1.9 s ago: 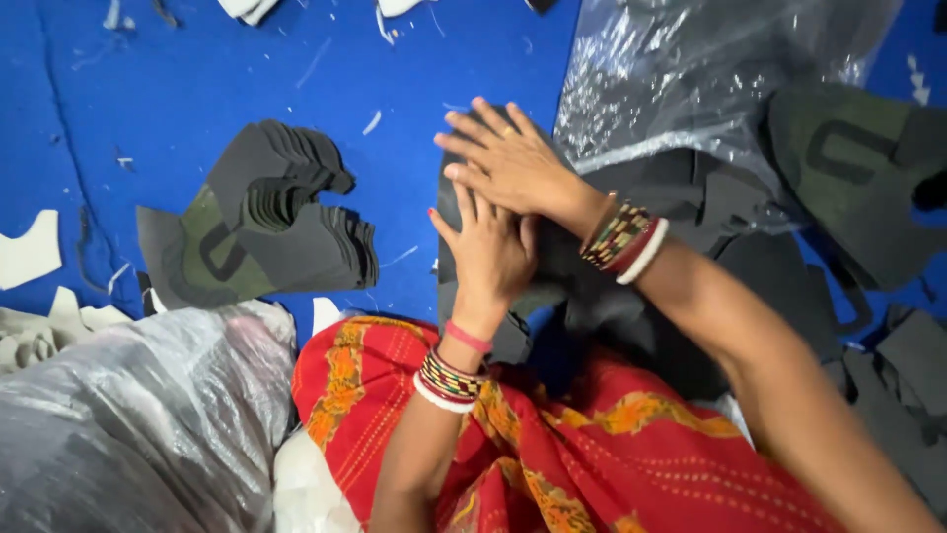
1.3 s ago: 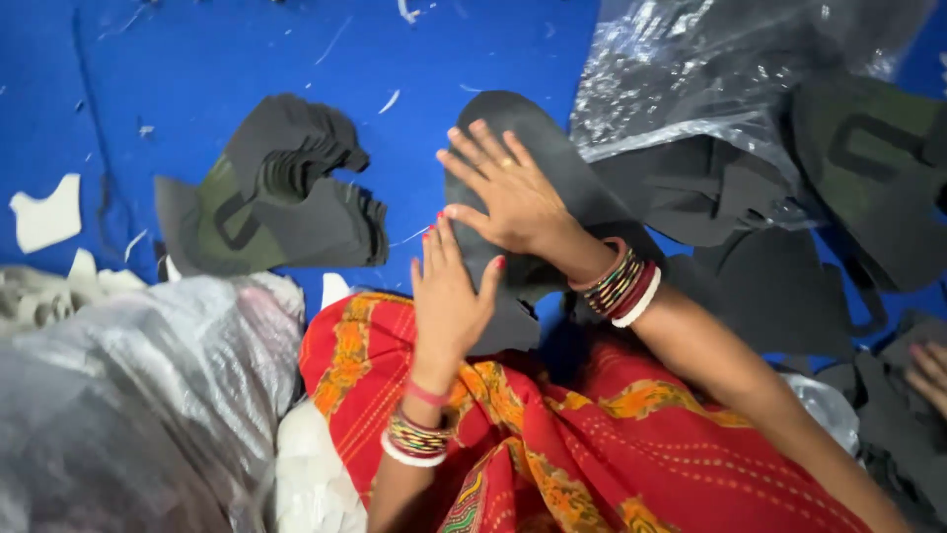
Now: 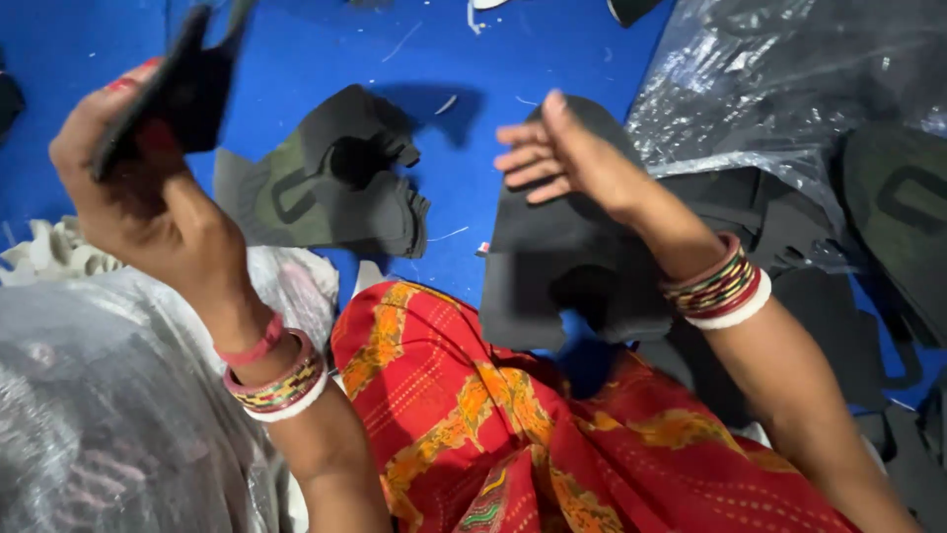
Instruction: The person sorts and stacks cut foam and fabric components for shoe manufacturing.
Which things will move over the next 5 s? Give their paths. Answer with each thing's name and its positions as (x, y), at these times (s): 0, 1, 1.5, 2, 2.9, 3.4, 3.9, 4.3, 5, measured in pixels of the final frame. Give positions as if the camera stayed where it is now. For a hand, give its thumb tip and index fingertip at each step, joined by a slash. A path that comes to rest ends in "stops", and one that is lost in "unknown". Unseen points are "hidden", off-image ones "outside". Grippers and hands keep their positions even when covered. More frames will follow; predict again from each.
green and grey shoe upper: (180, 89) (620, 189) (620, 189) (620, 189) (620, 189) (620, 189) hidden hidden hidden
dark grey foam toe piece: hidden (713, 206) (696, 210) (788, 174) (580, 173) (573, 170) (558, 180) stops
left hand: (170, 156)/(125, 85) (450, 301)/(484, 238) (552, 281)/(485, 189) (645, 318)/(558, 184) (519, 187)/(509, 157) (514, 195)/(498, 172) (641, 202)/(626, 143) (580, 207)/(564, 156) (551, 231)/(486, 186)
right hand: (559, 98)/(501, 139) (733, 223)/(738, 226) (718, 204)/(731, 208) (674, 318)/(689, 303) (619, 165)/(642, 136) (612, 170)/(659, 162) (588, 191)/(593, 136) (593, 187)/(590, 135) (516, 183)/(513, 130)

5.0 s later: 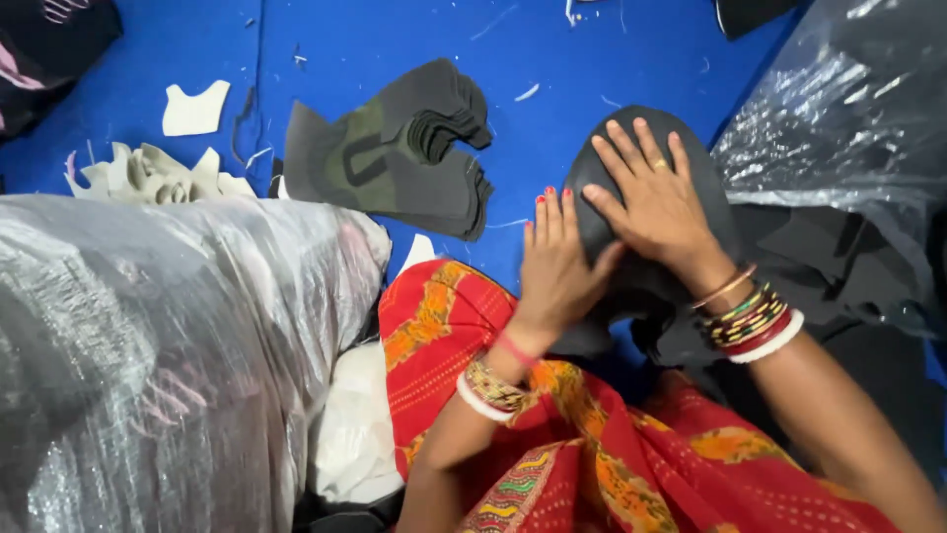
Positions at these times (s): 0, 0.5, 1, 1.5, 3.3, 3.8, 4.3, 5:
green and grey shoe upper: (385, 155) (391, 156) (287, 136) (681, 236) (709, 244) stops
dark grey foam toe piece: hidden hidden hidden hidden (728, 293) (805, 300) (660, 159) (660, 226)
left hand: (622, 246)/(564, 190) (470, 201)/(428, 157) (264, 162)/(244, 120) (587, 318)/(633, 299) unknown
right hand: (597, 193)/(603, 139) (606, 192)/(613, 134) (657, 136)/(632, 132) (761, 247)/(734, 241) (697, 373)/(733, 344) (858, 340)/(865, 331) outside (722, 234)/(736, 211)

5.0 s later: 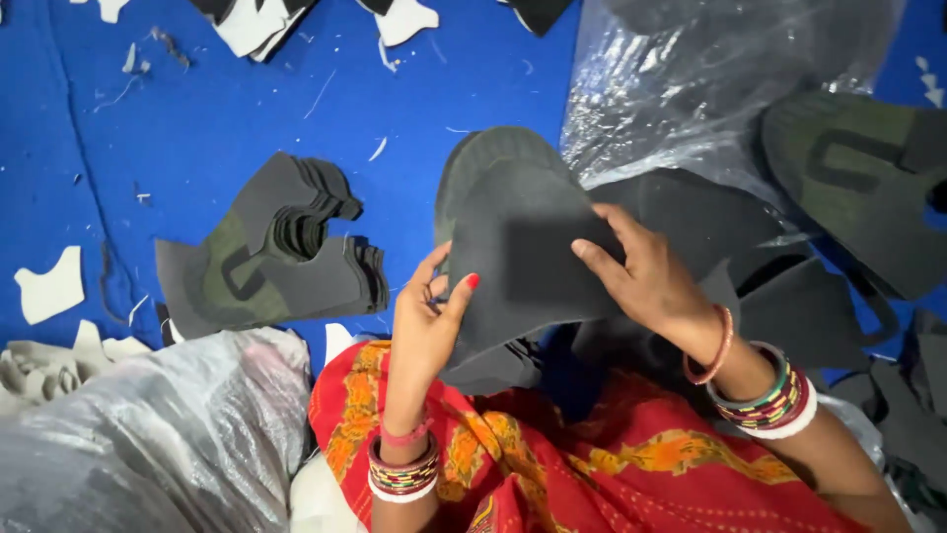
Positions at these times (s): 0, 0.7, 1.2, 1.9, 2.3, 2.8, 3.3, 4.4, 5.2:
green and grey shoe upper: (263, 259) (263, 259) (263, 259) (263, 259) (263, 259) (263, 259) (269, 247) (529, 247) (520, 244)
dark grey foam toe piece: (525, 252) (524, 219) (519, 207) (519, 220) (519, 220) (519, 220) (519, 220) hidden hidden
left hand: (472, 283)/(454, 242) (473, 242)/(453, 214) (454, 245)/(439, 258) (517, 221)/(488, 174) (529, 240)/(478, 193) (400, 283)/(335, 259) (349, 306)/(327, 250) (439, 344)/(465, 335) (426, 295)/(414, 263)
right hand: (578, 246)/(588, 213) (574, 211)/(592, 179) (577, 206)/(583, 223) (539, 213)/(526, 164) (465, 204)/(462, 148) (474, 236)/(464, 178) (475, 233)/(465, 176) (625, 236)/(612, 225) (685, 232)/(698, 213)

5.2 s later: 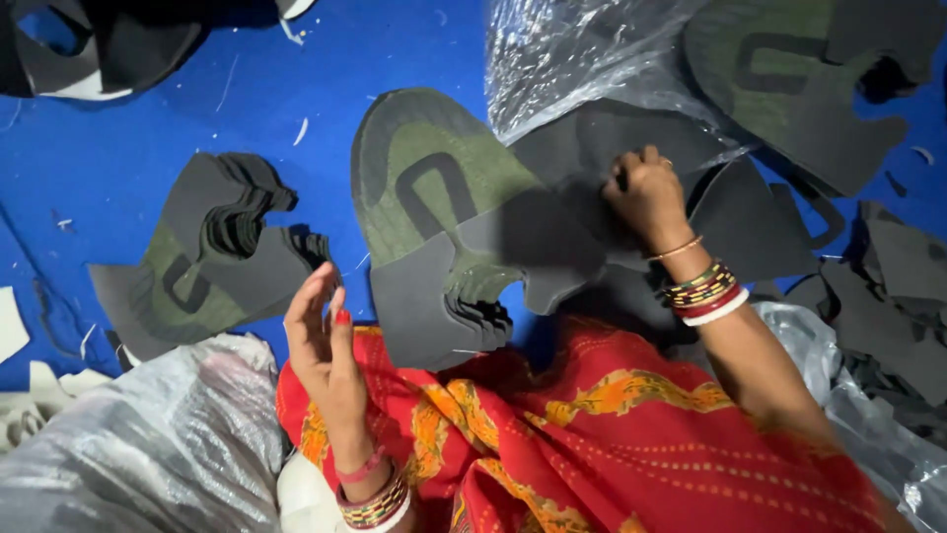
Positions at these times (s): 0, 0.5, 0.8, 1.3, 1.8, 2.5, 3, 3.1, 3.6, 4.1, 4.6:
green and grey shoe upper: (200, 264) (200, 264) (200, 264) (200, 264) (200, 264) (200, 264) (200, 264) (200, 264) (200, 264) (208, 277) outside
dark grey foam toe piece: (599, 166) (536, 195) (454, 230) (422, 181) (422, 171) (403, 213) stops
left hand: (342, 312)/(320, 282) (519, 295)/(492, 235) (394, 259)/(380, 228) (367, 204)/(348, 186) (378, 207)/(357, 217) (454, 213)/(402, 157) (469, 211)/(409, 170) (467, 218)/(408, 172) (358, 318)/(346, 302) (268, 303)/(212, 287) outside
right hand: (613, 186)/(622, 163) (545, 369)/(532, 304) (506, 199)/(512, 174) (455, 154)/(467, 114) (457, 144)/(494, 128) (440, 225)/(423, 171) (360, 172)/(347, 128) (368, 182)/(349, 137) (375, 234)/(346, 175) (372, 224)/(349, 168) (349, 181)/(337, 160)

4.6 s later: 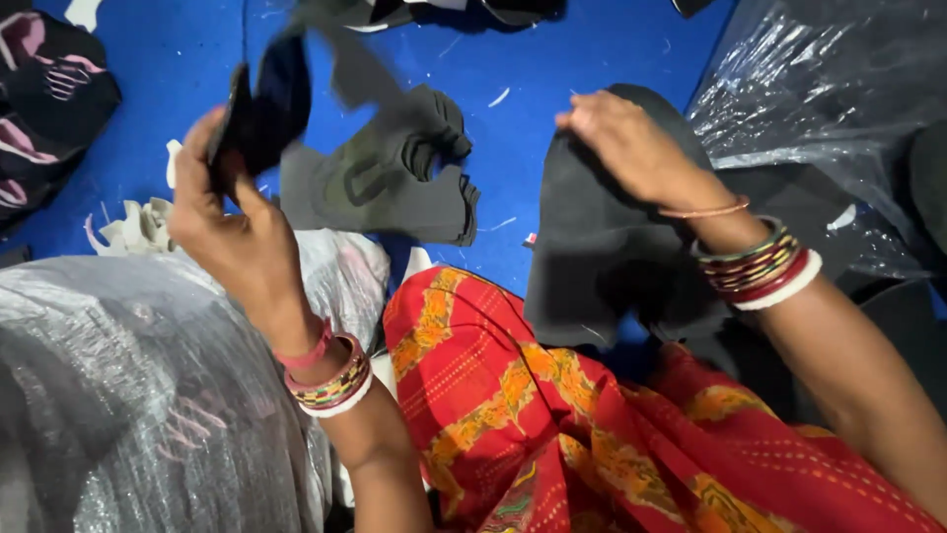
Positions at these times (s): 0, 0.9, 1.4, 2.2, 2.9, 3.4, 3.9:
green and grey shoe upper: (289, 81) (649, 208) (590, 245) (590, 245) (590, 245) (590, 245) hidden
dark grey foam toe piece: hidden (804, 208) (804, 208) (643, 185) (629, 159) (622, 161) (621, 187)
left hand: (232, 164)/(218, 121) (541, 299)/(573, 284) (542, 258)/(547, 221) (584, 204)/(554, 148) (564, 185)/(560, 152) (547, 189)/(534, 192) (660, 182)/(652, 129)
right hand: (579, 129)/(565, 114) (712, 226)/(727, 206) (772, 277)/(829, 241) (693, 182)/(700, 167) (672, 148)/(689, 115) (668, 163)/(701, 191) (630, 207)/(624, 150)

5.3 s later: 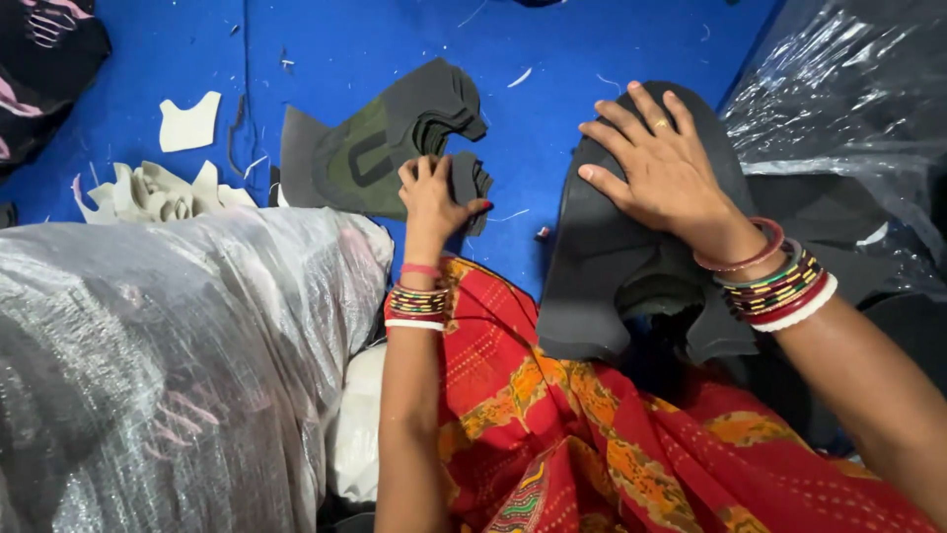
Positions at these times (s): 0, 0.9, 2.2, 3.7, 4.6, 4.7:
green and grey shoe upper: (385, 148) (588, 53) (638, 264) stops
dark grey foam toe piece: hidden hidden (925, 222) (663, 202) (657, 189) (655, 177)
left hand: (486, 206)/(449, 157) (278, 160)/(287, 133) (588, 239)/(609, 210) (592, 198)/(586, 163) stops
right hand: (585, 172)/(587, 123) outside/(579, 74) outside (716, 182)/(719, 158) (720, 173)/(736, 142) (717, 168)/(732, 140)

